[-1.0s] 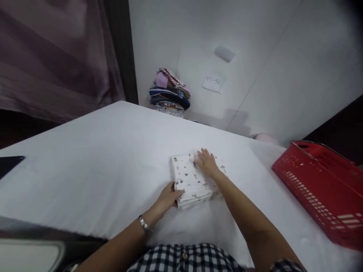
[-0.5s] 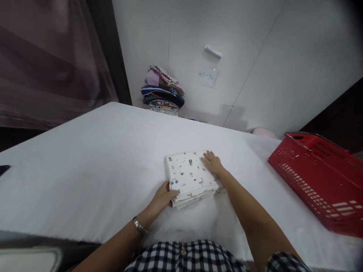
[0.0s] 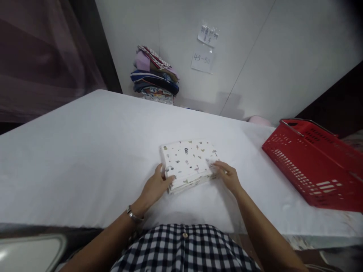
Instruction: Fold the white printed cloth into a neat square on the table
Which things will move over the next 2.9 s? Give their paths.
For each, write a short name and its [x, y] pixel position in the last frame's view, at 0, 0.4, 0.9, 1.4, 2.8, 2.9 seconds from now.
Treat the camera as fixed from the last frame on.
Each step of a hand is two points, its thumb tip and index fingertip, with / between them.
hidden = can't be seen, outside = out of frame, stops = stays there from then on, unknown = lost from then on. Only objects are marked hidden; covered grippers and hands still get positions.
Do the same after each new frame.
right hand: [217, 168]/[213, 165] [210, 176]/[205, 171] [209, 176]/[203, 173] [210, 179]/[204, 175] [191, 147]/[195, 139] [192, 148]/[196, 140]

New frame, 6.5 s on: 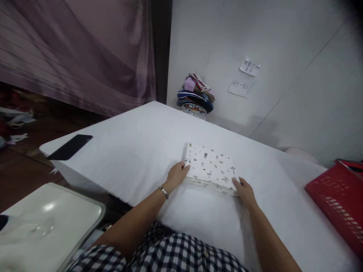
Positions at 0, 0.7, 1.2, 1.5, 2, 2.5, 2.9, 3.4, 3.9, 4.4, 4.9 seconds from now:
left hand: [188, 166]/[185, 171] [186, 165]/[183, 172] [187, 162]/[181, 161] [200, 171]/[199, 161] [207, 170]/[204, 160] unknown
right hand: [234, 178]/[237, 177] [235, 177]/[235, 176] [233, 176]/[237, 173] [218, 175]/[221, 166] [213, 164]/[215, 156] [205, 156]/[206, 150] [206, 156]/[207, 150] [219, 168]/[221, 161] [237, 176]/[239, 172] [233, 174]/[236, 173] [236, 180]/[240, 175]

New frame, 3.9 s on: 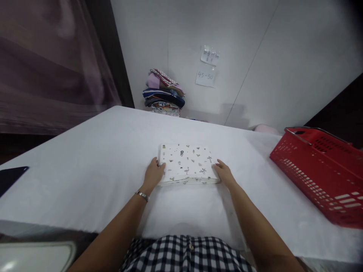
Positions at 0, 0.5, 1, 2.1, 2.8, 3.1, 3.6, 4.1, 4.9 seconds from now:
left hand: [164, 162]/[158, 157] [170, 165]/[161, 161] [168, 169]/[157, 157] [185, 182]/[187, 180] [184, 182]/[187, 179] [184, 182]/[187, 179] [182, 182]/[185, 179] [164, 183]/[164, 177] [168, 181]/[170, 179]
right hand: [214, 164]/[217, 160] [211, 164]/[215, 162] [214, 168]/[218, 162] [215, 180]/[210, 176] [218, 181]/[217, 177] [218, 181]/[216, 177] [219, 181]/[217, 178] [218, 181]/[217, 176] [201, 181]/[196, 178]

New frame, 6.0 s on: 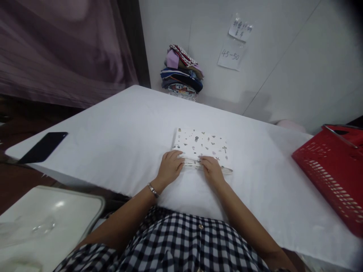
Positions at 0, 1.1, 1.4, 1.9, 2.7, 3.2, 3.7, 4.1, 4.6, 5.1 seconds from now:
left hand: [183, 163]/[185, 162] [182, 164]/[186, 161] [182, 163]/[184, 162] [182, 163]/[183, 164] [176, 164]/[177, 161] [175, 157]/[175, 160] [173, 156]/[175, 161] [173, 156]/[175, 161] [173, 163]/[176, 161] [172, 162]/[176, 161]
right hand: [204, 164]/[198, 164] [199, 165]/[195, 166] [197, 164]/[194, 165] [197, 165]/[193, 160] [197, 163]/[193, 163] [190, 163]/[186, 160] [179, 162]/[175, 162] [177, 162]/[174, 163] [178, 164]/[173, 162] [201, 166]/[196, 163]

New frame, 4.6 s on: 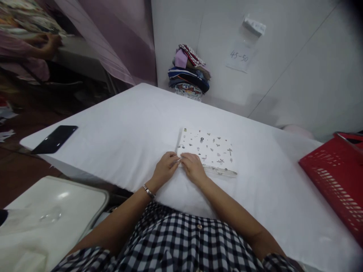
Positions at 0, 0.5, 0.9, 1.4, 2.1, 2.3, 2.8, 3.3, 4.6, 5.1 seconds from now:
folded white printed cloth: [206, 151] [206, 150] [206, 150] [205, 150] [206, 150] [205, 149] [205, 149] [205, 149] [216, 161] [217, 160]
left hand: [177, 162]/[180, 160] [177, 161]/[181, 160] [185, 164]/[188, 164] [188, 164]/[191, 164] [190, 163]/[191, 163] [190, 164]/[191, 163] [182, 154]/[180, 146] [182, 153]/[178, 146] [189, 160]/[186, 153] [187, 145]/[189, 139]
right hand: [183, 163]/[178, 161] [206, 167]/[201, 164] [208, 168]/[202, 164] [227, 173]/[223, 166] [239, 168]/[235, 173] [238, 166]/[237, 173] [232, 163]/[233, 169] [231, 166]/[233, 169] [247, 163]/[248, 161] [210, 163]/[210, 154]

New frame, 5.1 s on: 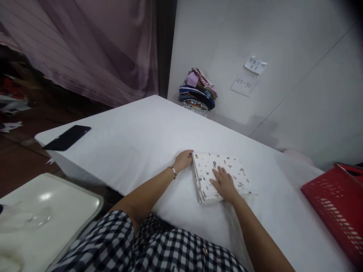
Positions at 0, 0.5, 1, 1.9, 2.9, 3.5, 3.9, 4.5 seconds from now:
folded white printed cloth: [220, 177] [219, 176] [219, 176] [221, 174] [214, 178] stops
left hand: [192, 158]/[194, 152] [189, 155]/[194, 154] [191, 155]/[194, 154] [206, 163]/[206, 154] [204, 163]/[206, 154] [204, 163]/[206, 155] [204, 163]/[206, 155] [202, 156]/[198, 149]
right hand: [212, 179]/[213, 170] [212, 181]/[213, 172] [193, 190]/[194, 175] [191, 200]/[192, 180] [233, 153]/[234, 158] [231, 154]/[231, 157] [227, 160]/[229, 153] [243, 172]/[242, 171]

